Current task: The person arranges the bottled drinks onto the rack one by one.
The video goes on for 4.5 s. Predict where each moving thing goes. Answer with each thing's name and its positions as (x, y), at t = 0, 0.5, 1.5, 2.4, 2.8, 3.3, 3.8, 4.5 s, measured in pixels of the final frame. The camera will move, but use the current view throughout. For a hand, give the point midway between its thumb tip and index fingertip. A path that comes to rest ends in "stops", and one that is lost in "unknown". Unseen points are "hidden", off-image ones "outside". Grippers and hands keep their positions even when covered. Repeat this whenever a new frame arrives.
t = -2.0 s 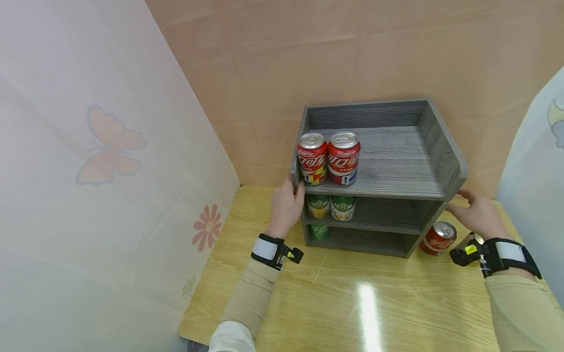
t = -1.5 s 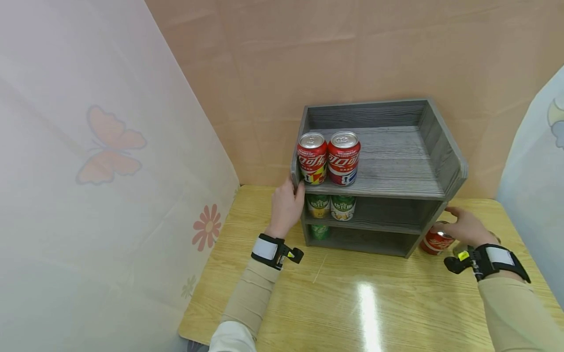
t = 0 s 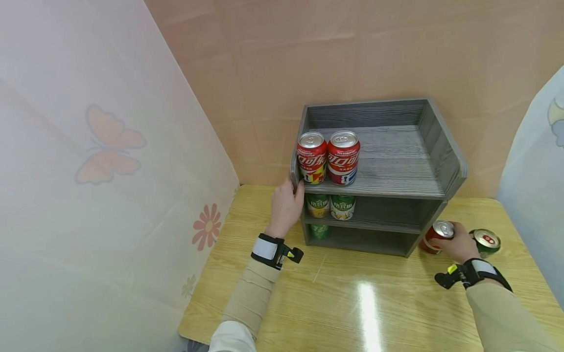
red Coca-Cola can: (437, 237) (437, 236) (439, 240) (446, 231) (453, 222) (463, 211) (479, 193) (506, 174)
right hand: (451, 233) (451, 235) (450, 238) (459, 229) (465, 220) (470, 211) (490, 188) (517, 165)

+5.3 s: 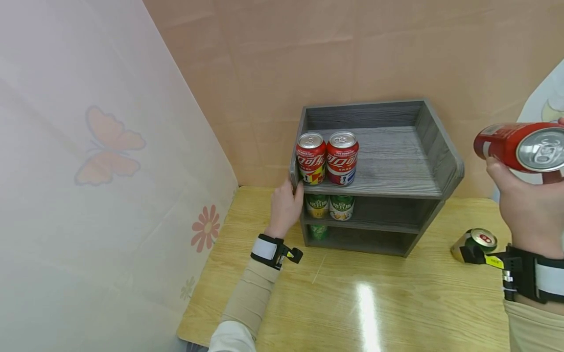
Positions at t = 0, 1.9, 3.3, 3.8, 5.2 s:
red Coca-Cola can: (520, 146) (450, 134) (399, 155) (391, 160) (375, 157)
right hand: (542, 142) (464, 128) (408, 150) (399, 154) (384, 147)

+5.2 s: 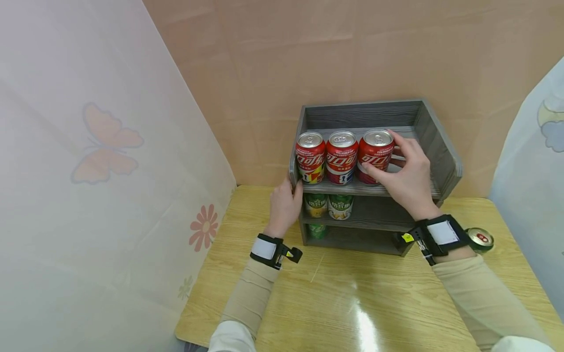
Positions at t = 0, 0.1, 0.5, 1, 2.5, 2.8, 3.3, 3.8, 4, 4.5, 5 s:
right hand: (383, 147) (383, 147) (382, 148) (382, 149) (393, 147) (423, 143) (504, 145) (517, 174) (514, 182) (505, 200) (494, 211)

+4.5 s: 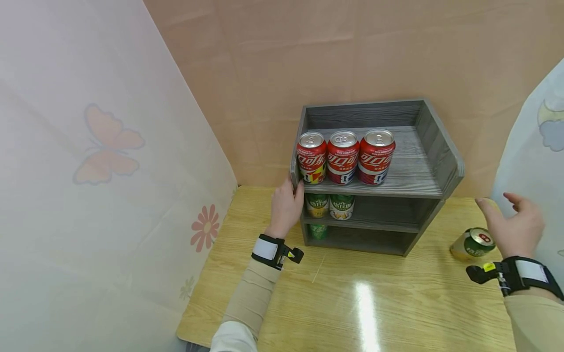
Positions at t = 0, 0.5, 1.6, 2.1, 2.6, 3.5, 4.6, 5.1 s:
green and gold drink can: (472, 244) (472, 244) (473, 243) (472, 243) (474, 246) (492, 230) hidden hidden
right hand: (507, 200) (497, 211) (491, 238) (491, 240) (488, 245) (503, 226) unknown

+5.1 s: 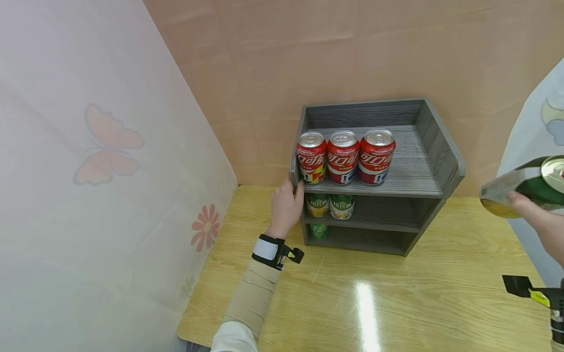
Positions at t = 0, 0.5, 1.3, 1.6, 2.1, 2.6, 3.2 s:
green and gold drink can: hidden (503, 187) (419, 211) (402, 219) (388, 219) (383, 215) (378, 208)

